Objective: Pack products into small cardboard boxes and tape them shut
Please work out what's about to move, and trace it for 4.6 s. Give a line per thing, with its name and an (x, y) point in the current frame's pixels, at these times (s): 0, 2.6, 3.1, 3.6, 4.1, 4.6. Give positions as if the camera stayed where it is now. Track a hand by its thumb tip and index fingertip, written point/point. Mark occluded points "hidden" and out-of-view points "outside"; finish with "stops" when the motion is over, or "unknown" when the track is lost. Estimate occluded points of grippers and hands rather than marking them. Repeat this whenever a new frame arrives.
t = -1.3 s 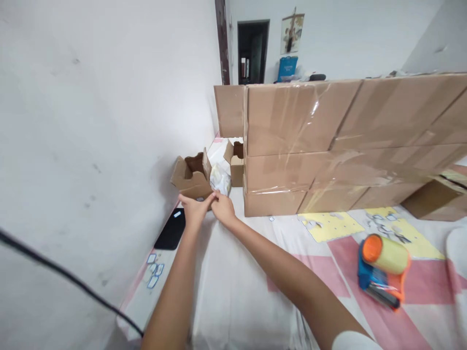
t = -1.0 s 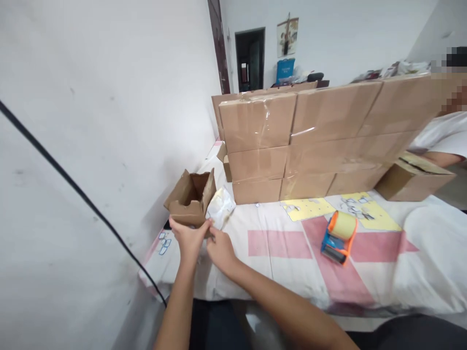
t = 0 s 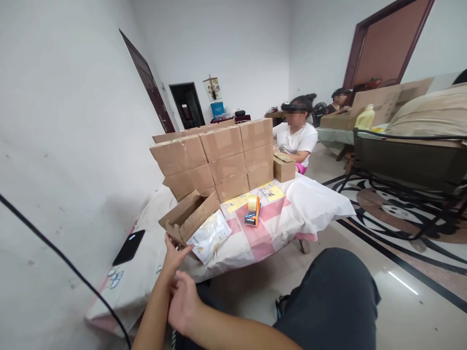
small cardboard box: (190, 216) (192, 211) (191, 209) (199, 214) (212, 233) (212, 232)
white product pouch: (209, 236) (209, 236) (206, 242) (214, 186) (194, 218) (208, 226)
left hand: (194, 243)/(171, 230) (175, 227)/(168, 209) (185, 233)/(187, 221) (188, 238)/(171, 221) (186, 241)/(170, 231) (188, 248)/(172, 235)

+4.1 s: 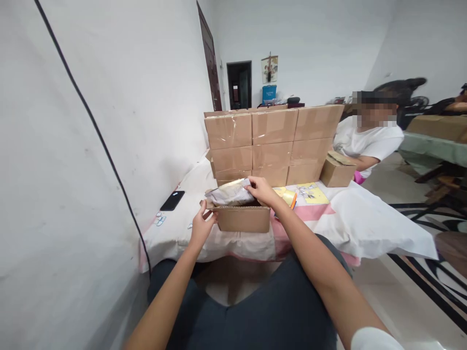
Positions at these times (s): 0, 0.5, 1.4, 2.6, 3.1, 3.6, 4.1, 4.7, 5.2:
small cardboard box: (242, 214) (242, 212) (238, 208) (243, 209) (245, 213) (247, 211) (246, 210) (245, 204) (244, 201)
white product pouch: (231, 193) (242, 205) (234, 208) hidden hidden hidden hidden hidden hidden
left hand: (218, 211)/(206, 198) (218, 218)/(207, 202) (220, 220)/(203, 202) (217, 205)/(206, 196) (221, 207)/(227, 198) (243, 218)/(243, 200) (245, 219)/(243, 200) (244, 214)/(245, 196) (186, 198)/(182, 193)
right hand: (247, 187)/(251, 189) (256, 200)/(259, 201) (253, 208)/(250, 208) unknown

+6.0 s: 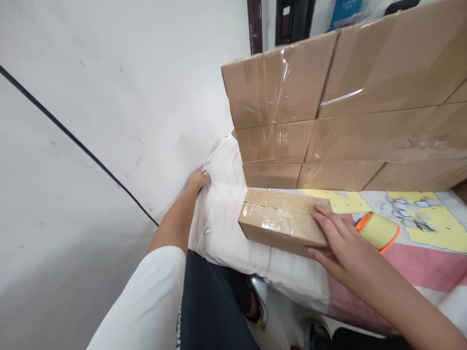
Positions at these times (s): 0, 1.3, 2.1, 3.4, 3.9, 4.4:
small cardboard box: (283, 221) (295, 243) (292, 245) (283, 252) stops
orange and blue tape dispenser: (377, 232) (377, 232) (377, 232) (439, 318) (452, 298) hidden
left hand: (209, 176)/(206, 170) (221, 188)/(214, 164) (310, 254)/(315, 222) (428, 323)/(433, 323) (448, 348)/(412, 281) outside/(408, 295)
right hand: (311, 242)/(309, 209) (326, 279)/(323, 231) (405, 246)/(428, 234) outside/(441, 303) outside/(466, 298) unknown

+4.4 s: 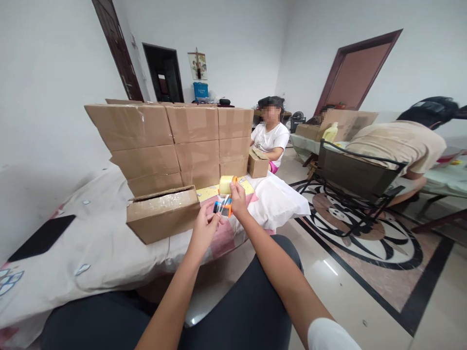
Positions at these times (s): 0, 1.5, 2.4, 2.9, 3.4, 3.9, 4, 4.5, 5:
left hand: (222, 212)/(216, 202) (213, 217)/(216, 216) (217, 223)/(210, 222) (216, 231)/(208, 231) (215, 228)/(206, 226) (209, 227)/(202, 222) stops

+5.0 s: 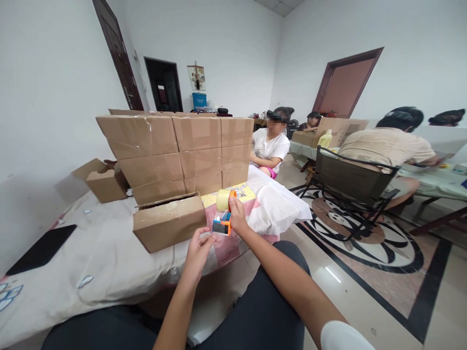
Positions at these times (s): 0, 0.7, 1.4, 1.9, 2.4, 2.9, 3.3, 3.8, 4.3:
orange and blue tape dispenser: (223, 213) (225, 216) (224, 215) (225, 220) (233, 222) (231, 223) (227, 225) (231, 221) (237, 220)
left hand: (218, 234)/(210, 230) (218, 233)/(212, 229) (219, 235)/(213, 227) (214, 234)/(210, 225) (219, 238)/(212, 227) (222, 239)/(215, 231) (225, 241)/(216, 230) stops

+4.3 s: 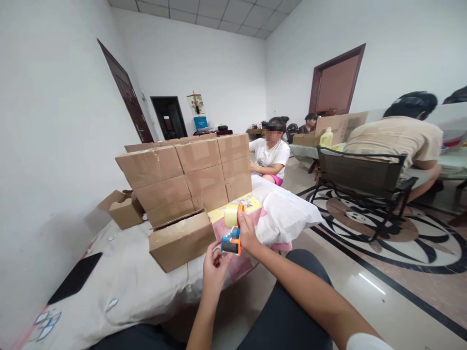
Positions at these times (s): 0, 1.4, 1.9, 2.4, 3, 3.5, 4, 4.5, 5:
small cardboard box: (182, 240) (182, 240) (182, 240) (182, 240) (182, 240) (181, 238) (188, 234) (188, 231) (184, 239)
orange and blue tape dispenser: (233, 229) (233, 232) (236, 226) (238, 221) stops
left hand: (232, 252)/(222, 243) (231, 248)/(225, 240) (239, 258)/(235, 251) (191, 248)/(191, 253) (181, 252)/(183, 254) (185, 235)/(174, 216) (184, 244)/(180, 221) (184, 243)/(185, 228) (181, 251)/(182, 237)

